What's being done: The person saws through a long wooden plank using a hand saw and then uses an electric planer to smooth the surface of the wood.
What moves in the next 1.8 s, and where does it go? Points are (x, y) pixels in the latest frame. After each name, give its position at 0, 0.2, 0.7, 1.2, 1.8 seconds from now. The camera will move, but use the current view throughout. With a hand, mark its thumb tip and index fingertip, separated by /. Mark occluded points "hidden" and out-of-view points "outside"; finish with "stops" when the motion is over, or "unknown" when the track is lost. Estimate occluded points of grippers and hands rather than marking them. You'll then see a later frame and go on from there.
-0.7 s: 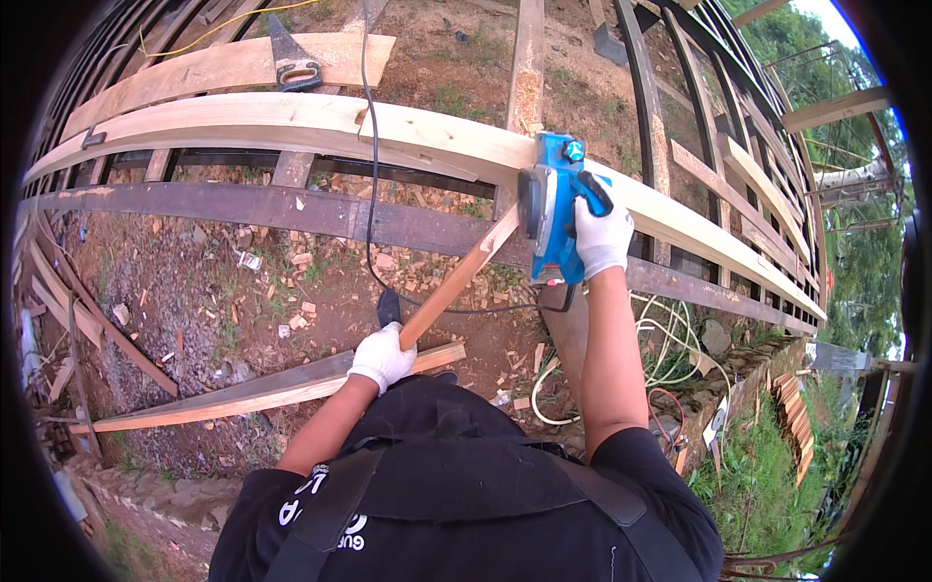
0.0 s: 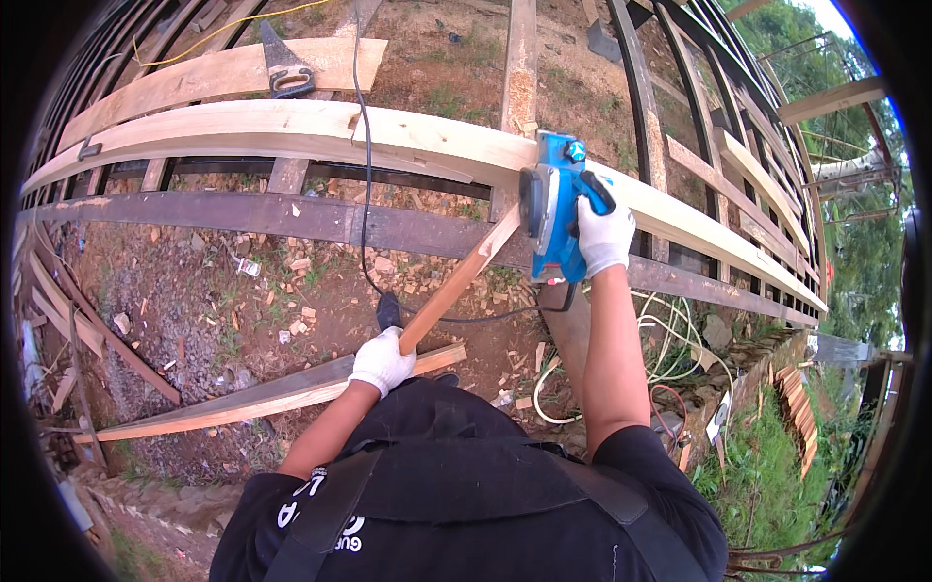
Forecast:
blue electric planer: (561, 207) (592, 161) (541, 230) (534, 239) (596, 173)
right hand: (581, 197)/(585, 177) (615, 141)/(616, 129) (552, 230)/(559, 205) (548, 232)/(554, 208) (615, 159)/(619, 145)

